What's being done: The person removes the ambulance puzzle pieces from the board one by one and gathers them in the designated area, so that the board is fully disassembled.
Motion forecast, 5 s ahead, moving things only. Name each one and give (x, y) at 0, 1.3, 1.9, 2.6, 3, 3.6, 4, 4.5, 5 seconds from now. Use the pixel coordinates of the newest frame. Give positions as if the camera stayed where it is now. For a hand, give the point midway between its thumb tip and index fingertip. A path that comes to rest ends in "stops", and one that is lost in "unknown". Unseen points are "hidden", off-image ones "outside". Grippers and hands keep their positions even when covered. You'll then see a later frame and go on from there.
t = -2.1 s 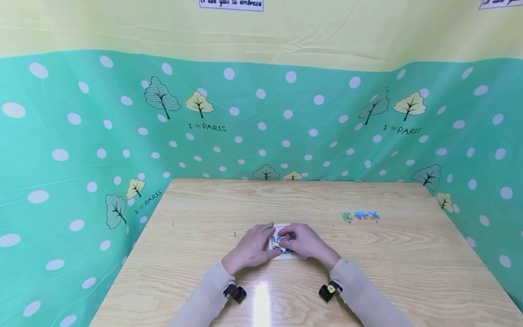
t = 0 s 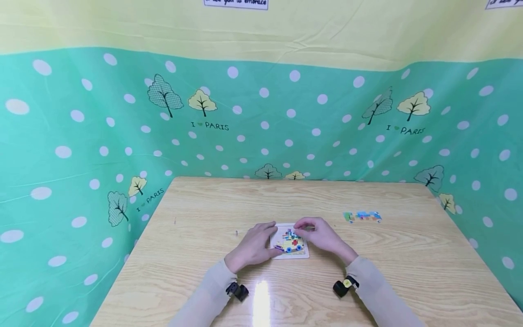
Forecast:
blue and white ambulance windshield puzzle piece: (288, 234) (333, 228) (351, 226) (350, 226) (352, 226) stops
right hand: (292, 231) (333, 225) (352, 221) (351, 228) (355, 229) (340, 227) (323, 230) (309, 234) (297, 236)

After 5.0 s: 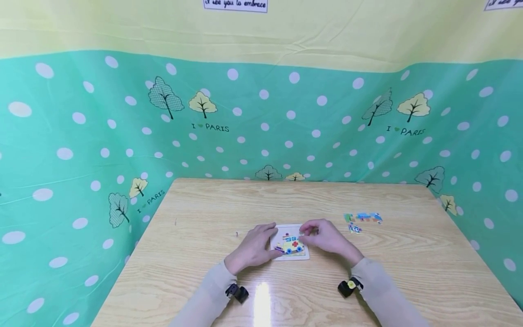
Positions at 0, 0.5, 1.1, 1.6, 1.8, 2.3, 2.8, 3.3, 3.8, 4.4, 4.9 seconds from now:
yellow puzzle piece with red siren and window: (288, 240) (287, 239) (289, 239) (289, 239) (289, 238) (287, 239) (294, 237) (308, 236) (323, 233) (346, 232) (362, 229)
right hand: (298, 237) (286, 239) (283, 242) (284, 244) (283, 243) (285, 237) (294, 234) (308, 231) (324, 228) (346, 226) (365, 223)

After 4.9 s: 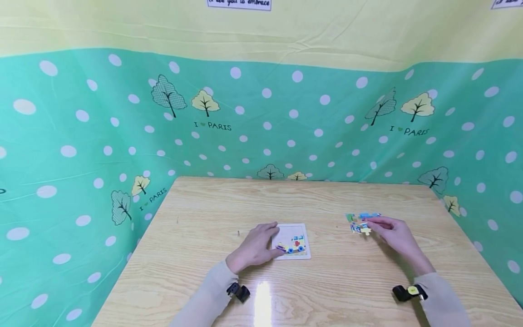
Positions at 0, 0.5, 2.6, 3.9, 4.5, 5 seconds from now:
right hand: (367, 224) (373, 224) (334, 226) (292, 243) (293, 243) (297, 237)

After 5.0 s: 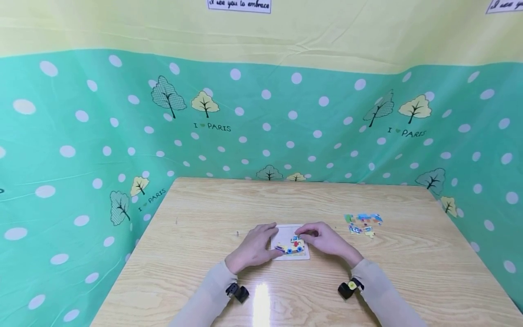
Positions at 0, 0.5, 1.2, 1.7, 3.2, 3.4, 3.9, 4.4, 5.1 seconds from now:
yellow puzzle piece with red cross and windows: (297, 240) (297, 240) (298, 239) (306, 237) (362, 227) (369, 227) (383, 229) (381, 229) hidden
right hand: (296, 237) (299, 237) (301, 235) (306, 233) (364, 221) (371, 220) (388, 222) (388, 221) (373, 220)

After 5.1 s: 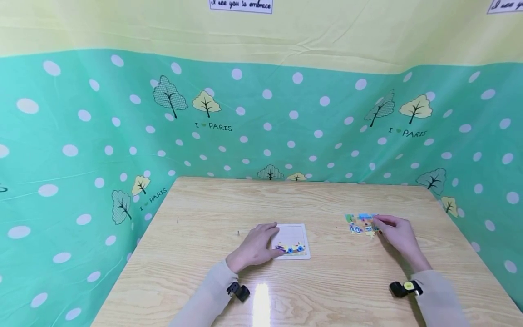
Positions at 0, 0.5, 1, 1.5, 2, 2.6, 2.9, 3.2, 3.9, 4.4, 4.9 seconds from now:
right hand: (374, 219) (347, 223) (326, 231) (304, 240) (285, 247) (275, 250) stops

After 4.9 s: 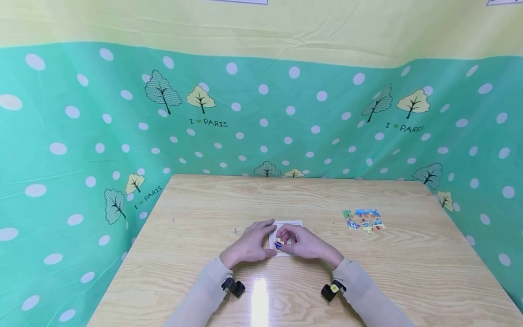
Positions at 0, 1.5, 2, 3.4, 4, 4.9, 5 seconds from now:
yellow and dark blue ambulance bumper puzzle piece: (279, 243) (303, 236) (321, 238) (360, 242) (361, 239) hidden hidden
right hand: (277, 247) (302, 232) (319, 235) (360, 239) (360, 235) (340, 237) (335, 238)

